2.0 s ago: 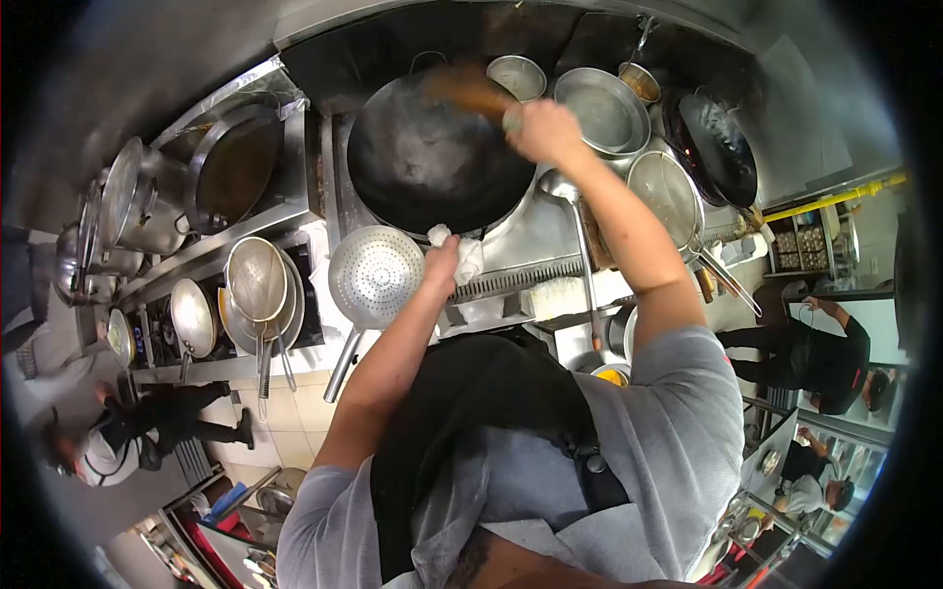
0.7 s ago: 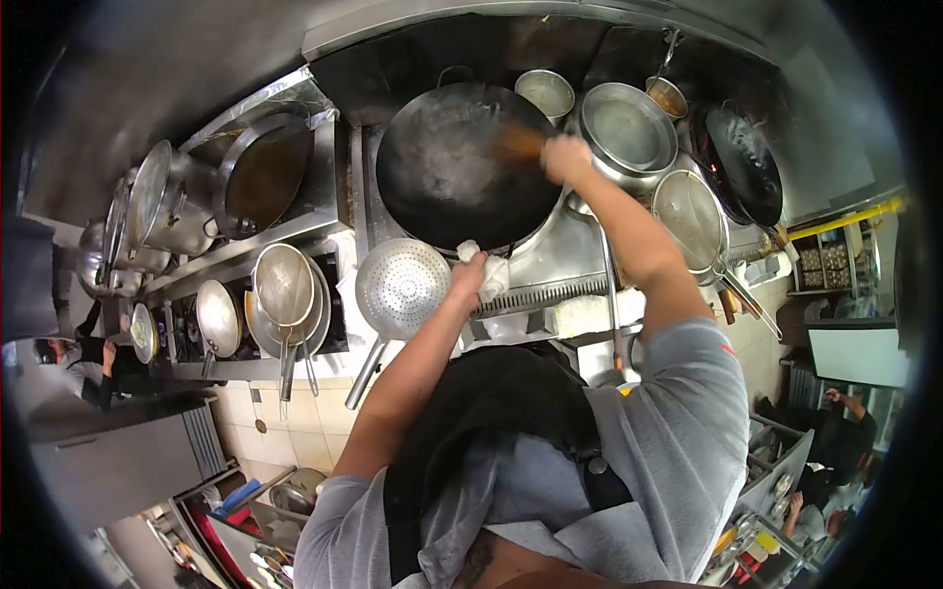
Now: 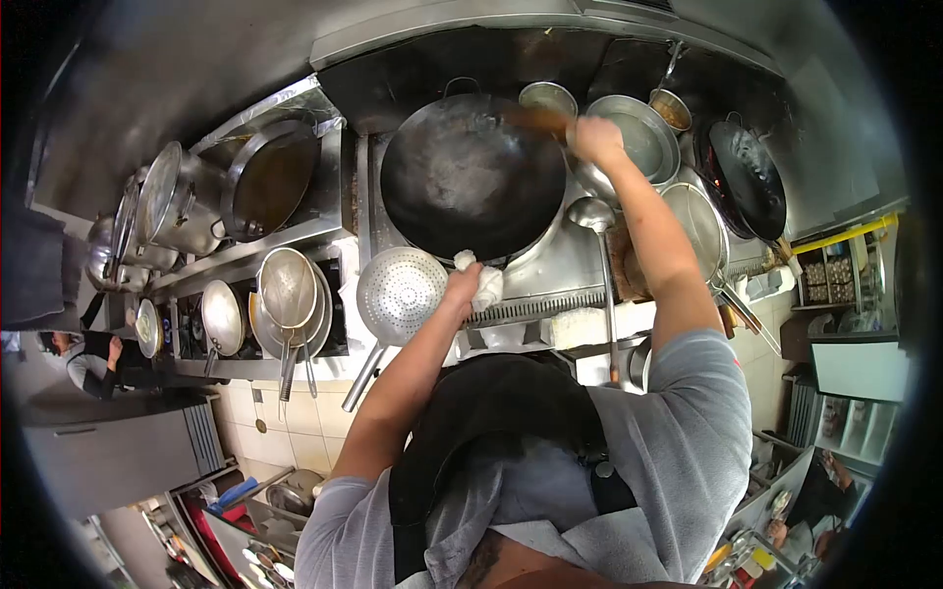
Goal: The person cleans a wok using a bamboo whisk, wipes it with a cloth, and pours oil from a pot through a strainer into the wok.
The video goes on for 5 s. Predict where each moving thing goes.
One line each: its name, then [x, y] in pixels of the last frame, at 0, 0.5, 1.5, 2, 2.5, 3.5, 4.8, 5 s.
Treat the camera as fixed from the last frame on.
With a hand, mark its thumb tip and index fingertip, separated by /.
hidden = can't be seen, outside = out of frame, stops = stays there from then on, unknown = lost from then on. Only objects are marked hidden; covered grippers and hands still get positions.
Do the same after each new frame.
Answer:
large black wok: [473, 177] [477, 173] [471, 182] [470, 186] [482, 194] [489, 282] [472, 192] [479, 202]
bamboo wok whisk: [548, 122] [442, 240] [575, 279] [579, 287] stops
white cloth: [483, 283] [482, 282] [488, 275] [492, 270] [473, 262] [514, 375] [483, 249] [483, 272]
left hand: [479, 261]/[484, 271] [476, 264]/[481, 271] [482, 257]/[490, 261] [482, 255]/[487, 257] [461, 236]/[482, 240] [508, 362]/[510, 356] [472, 236]/[487, 234] [474, 250]/[492, 252]
right hand: [577, 144]/[572, 126] [480, 263]/[462, 240] [570, 327]/[588, 300] [563, 396]/[570, 387] [517, 422]/[519, 415] [513, 582]/[501, 582] [519, 578]/[500, 577] [520, 580]/[502, 579]

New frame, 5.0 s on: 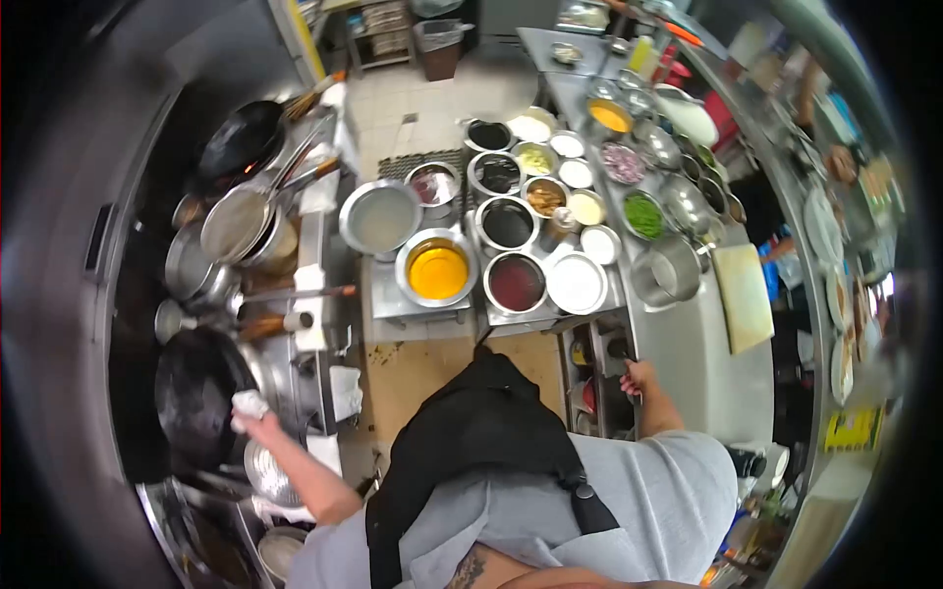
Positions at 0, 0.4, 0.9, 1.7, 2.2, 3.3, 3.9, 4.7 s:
white cloth: [250, 405] [327, 289] [303, 177] [291, 164] [284, 203] [203, 437] [212, 457] [210, 422]
stacked mesh strainer and skimmer: [236, 225] [236, 225] [236, 225] [243, 216] [222, 227] [155, 391] [166, 430] [173, 435]
dark blue cloth: hidden hidden hidden [665, 493] hidden hidden hidden [258, 195]
left hand: [231, 409]/[235, 395] [308, 276]/[315, 271] [283, 173]/[288, 169] [288, 151]/[280, 167] [277, 193]/[284, 191] [206, 429]/[205, 421] [213, 448]/[210, 443] [209, 408]/[211, 411]
right hand: [626, 359]/[623, 381] [625, 358]/[621, 380] [597, 381]/[594, 387] [575, 430]/[569, 433] [658, 456]/[658, 460] [364, 272]/[326, 272] [311, 222]/[289, 237] [268, 202]/[278, 198]

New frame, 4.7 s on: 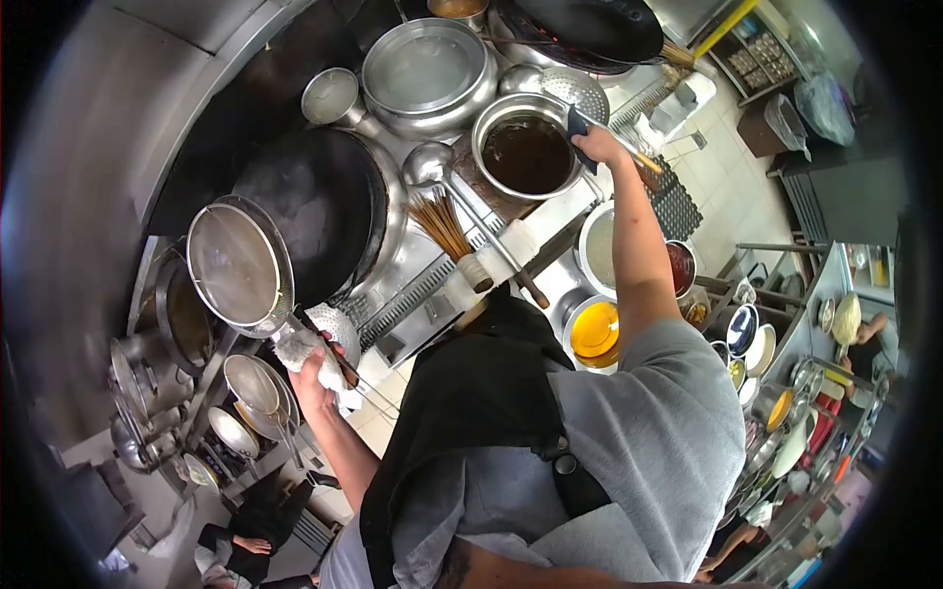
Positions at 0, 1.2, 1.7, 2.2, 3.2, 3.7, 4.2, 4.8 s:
white cloth: [309, 358] [335, 319] [329, 318] [326, 324] [324, 322] [326, 316] [321, 329] [338, 390]
stacked mesh strainer and skimmer: [237, 265] [287, 253] [286, 257] [288, 263] [288, 260] [294, 245] [289, 233] [292, 279]
steel oil pot: [526, 149] [372, 157] [320, 173] [323, 161] [296, 142] [291, 138] [354, 123] [507, 138]
dark blue cloth: [581, 135] [399, 107] [282, 127] [269, 123] [224, 126] [270, 108] [337, 88] [568, 164]
left hand: [321, 351]/[315, 334] [343, 327]/[349, 319] [337, 323]/[342, 317] [336, 325]/[340, 325] [333, 327]/[340, 320] [334, 322]/[341, 317] [327, 330]/[333, 325] [349, 391]/[351, 376]
right hand: [574, 138]/[583, 140] [406, 108]/[428, 87] [292, 132]/[303, 113] [278, 132]/[286, 112] [229, 136]/[232, 117] [226, 135]/[233, 115] [355, 107]/[368, 88] [561, 159]/[562, 162]

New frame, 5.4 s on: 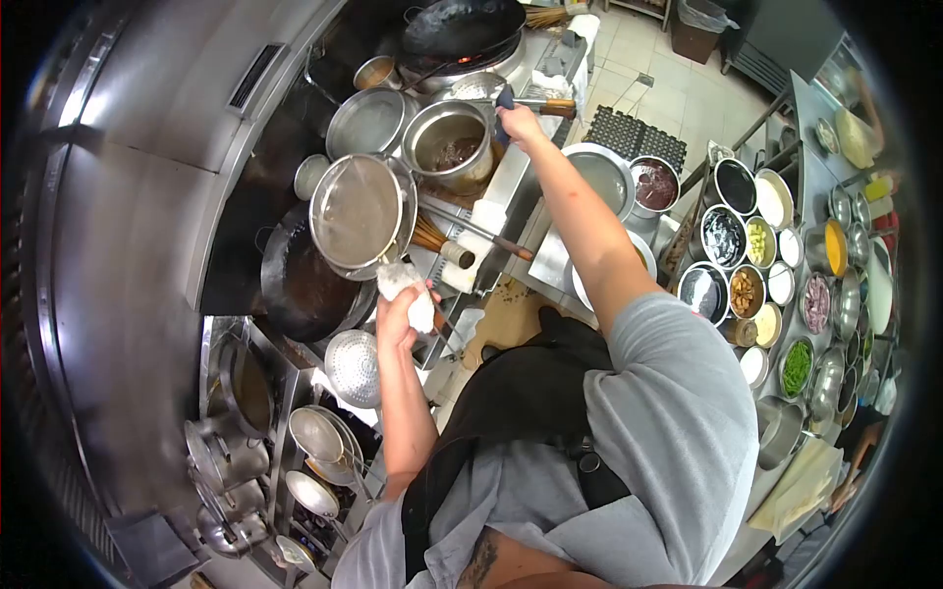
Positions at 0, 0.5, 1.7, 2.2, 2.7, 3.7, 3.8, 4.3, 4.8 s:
white cloth: [407, 292] [471, 189] [366, 297] [368, 324] [620, 435] [679, 564] [673, 567] [642, 576] [635, 585]
stacked mesh strainer and skimmer: [358, 211] [445, 117] stops
steel oil pot: [449, 146] [456, 164] stops
dark blue cloth: [504, 109] [651, 259] hidden hidden hidden [629, 572] stops
left hand: [418, 287]/[422, 280] [476, 179]/[484, 179] [351, 295]/[356, 282] [349, 323]/[360, 312] [614, 425]/[618, 421] [676, 558]/[672, 536] [657, 559]/[669, 534] outside outside
right hand: [496, 108]/[496, 113] [692, 221]/[642, 191] [541, 376]/[509, 379] [642, 439]/[607, 431] [706, 552]/[709, 531] [675, 539]/[680, 529] [671, 544]/[675, 534] [648, 561]/[657, 572] [671, 543]/[676, 554]

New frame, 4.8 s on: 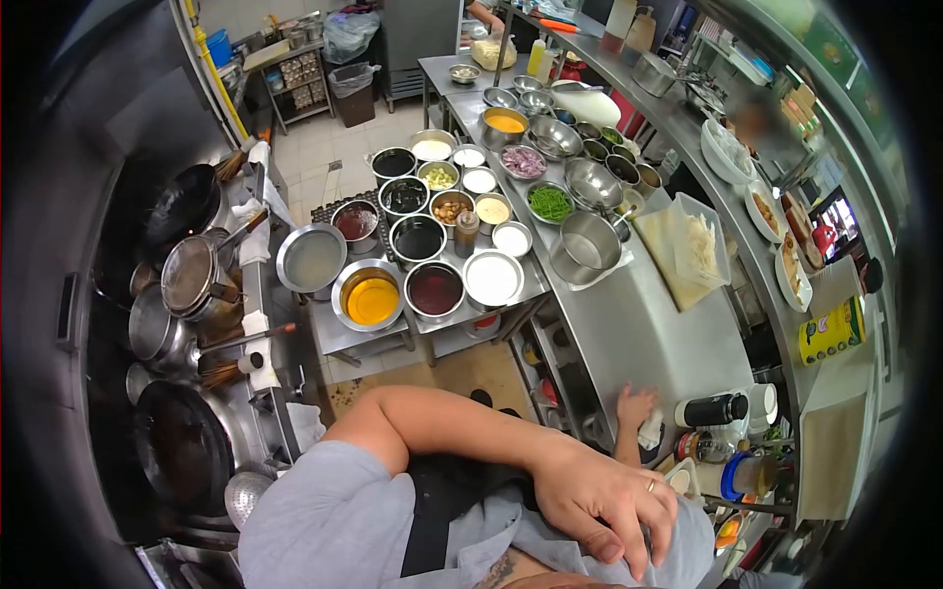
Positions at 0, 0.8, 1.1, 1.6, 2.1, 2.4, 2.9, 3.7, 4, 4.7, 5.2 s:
left hand: [608, 567]/[631, 572] outside outside outside outside outside outside [402, 430]/[419, 408] [418, 434]/[432, 419] [431, 434]/[445, 429] [431, 431]/[446, 427]
right hand: [630, 386]/[651, 386] [605, 375]/[621, 370] [605, 375]/[620, 372] [602, 368]/[613, 369] [585, 381]/[599, 377] [587, 385]/[601, 381] [590, 384]/[606, 376] stops

